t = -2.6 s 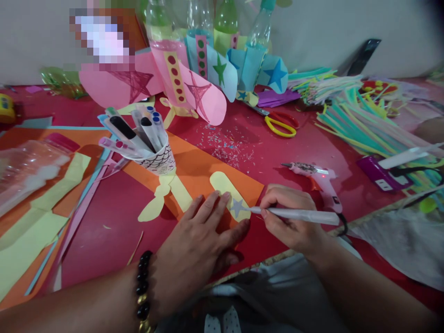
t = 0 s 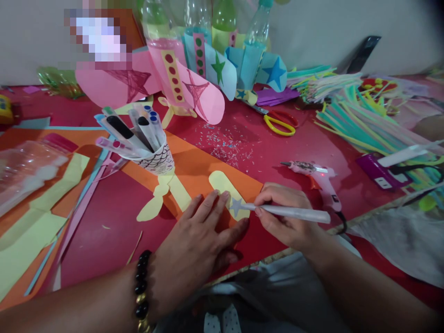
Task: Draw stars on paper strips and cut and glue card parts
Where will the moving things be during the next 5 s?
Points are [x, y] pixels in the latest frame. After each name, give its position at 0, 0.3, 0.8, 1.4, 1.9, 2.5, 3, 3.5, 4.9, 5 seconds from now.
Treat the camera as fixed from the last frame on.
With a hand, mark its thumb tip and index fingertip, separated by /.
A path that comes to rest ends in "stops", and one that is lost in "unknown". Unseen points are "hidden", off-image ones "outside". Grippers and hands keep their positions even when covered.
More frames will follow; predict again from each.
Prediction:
white marker pen: [285, 212] [287, 212] [283, 212] [297, 194] [283, 189] [277, 187] [270, 194] [277, 183] [265, 186] [262, 187]
rounded yellow strip with stars: [230, 194] [230, 194] [230, 195] [231, 188] [232, 190] [235, 202] [234, 206] [234, 205] [234, 195] [233, 198]
left hand: [238, 253]/[249, 220] [238, 253]/[249, 220] [238, 253]/[250, 220] [236, 245]/[246, 218] [217, 198]/[225, 176] [227, 219]/[240, 216] [228, 228]/[238, 228] [230, 228]/[237, 229] [227, 306]/[210, 313] [225, 300]/[211, 308]
right hand: [260, 211]/[259, 213] [260, 210]/[258, 211] [256, 209]/[254, 210] [274, 186]/[266, 174] [262, 187]/[259, 173] [260, 189]/[257, 175] [253, 199]/[251, 180] [254, 188]/[258, 171] [243, 192]/[244, 175] [242, 194]/[243, 178]

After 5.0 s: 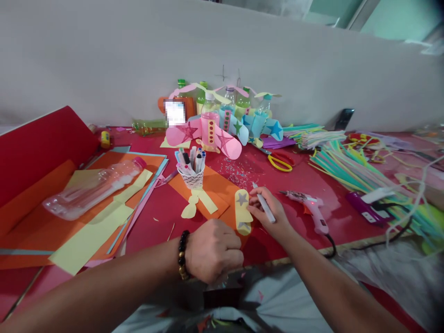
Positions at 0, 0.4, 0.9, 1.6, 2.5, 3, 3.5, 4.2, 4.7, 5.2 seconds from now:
white marker pen: [264, 203] [265, 179] [249, 190] [230, 206] [228, 216] [228, 215] [228, 217] [228, 218] [230, 219] [231, 222]
rounded yellow strip with stars: [243, 212] [241, 185] stops
patterned cup of markers: [192, 173] [192, 173] [192, 173] [192, 171] [185, 164] stops
yellow card sheet: [92, 237] [92, 237] [92, 237] [92, 237] [92, 237] [92, 237] [119, 229] [101, 212] [113, 214] [113, 214]
yellow paper propeller cutout: [192, 203] [192, 203] [192, 203] [192, 203] [192, 203] [192, 203] [192, 203] [192, 203] [198, 207] [204, 204]
left hand: [238, 262]/[229, 268] [233, 255]/[226, 261] [181, 162]/[173, 147] [200, 172]/[175, 143] [198, 169]/[168, 139] [104, 191]/[98, 170] [116, 254]/[118, 238] [96, 221]/[102, 209] [201, 259]/[212, 233] [211, 249]/[219, 222]
right hand: [250, 207]/[252, 196] [247, 180]/[253, 170] [234, 192]/[240, 180] [224, 217]/[220, 198] [223, 224]/[220, 212] [224, 221]/[220, 211] [224, 226]/[222, 214] [224, 227]/[222, 214] [230, 223]/[223, 215] [234, 223]/[225, 218]

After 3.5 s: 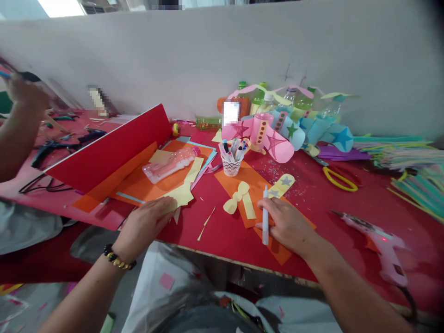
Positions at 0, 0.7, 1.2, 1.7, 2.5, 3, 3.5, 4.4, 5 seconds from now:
white marker pen: [266, 216] [265, 218] [267, 219] [268, 222] [269, 227] [277, 237] [284, 239] [301, 224] [307, 213]
yellow card sheet: [177, 197] [171, 180] [177, 184] [177, 184] [177, 184] [177, 184] [177, 184] [183, 182] [217, 218]
yellow paper propeller cutout: [237, 197] [237, 197] [239, 199] [245, 197] [245, 181] [240, 180] [237, 183] stops
short yellow rectangular strip: [248, 205] [248, 205] [248, 205] [248, 205] [245, 182] [251, 176] stops
left hand: [175, 213]/[176, 203] [169, 185]/[172, 178] [236, 243]/[249, 224] [244, 238]/[255, 218] [247, 213]/[250, 195] [243, 211]/[245, 193] [258, 231]/[257, 232] [184, 192]/[179, 193] [201, 210]/[214, 212]
right hand: [260, 224]/[260, 212] [259, 224]/[260, 211] [266, 222]/[260, 213] [271, 224]/[262, 216] [276, 228]/[265, 221] [282, 234]/[268, 228] [277, 232]/[271, 230] [303, 221]/[287, 216] [314, 217]/[298, 209]

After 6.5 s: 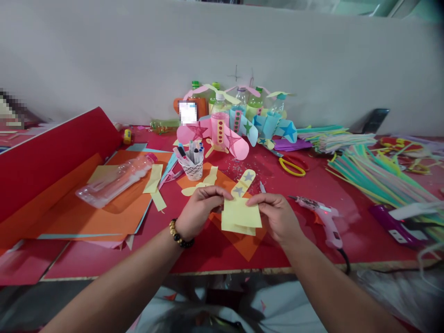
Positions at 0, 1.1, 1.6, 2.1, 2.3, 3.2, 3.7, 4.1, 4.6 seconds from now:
yellow card sheet: [241, 215] [240, 208] [240, 216] [241, 217] [244, 226] [246, 209] [244, 206] [243, 205] [249, 214]
left hand: [228, 199]/[231, 199] [239, 206]/[237, 210] [241, 213]/[229, 218] [241, 215]/[226, 219] [245, 225]/[227, 226] [247, 210]/[238, 219] [243, 207]/[234, 218] [241, 204]/[234, 216] [246, 214]/[233, 222]
right hand: [252, 205]/[249, 203] [260, 203]/[252, 189] [244, 203]/[249, 214] [244, 204]/[249, 215] [241, 207]/[245, 219] [256, 192]/[255, 204] [246, 200]/[250, 209] [246, 199]/[249, 207] [254, 195]/[254, 208]

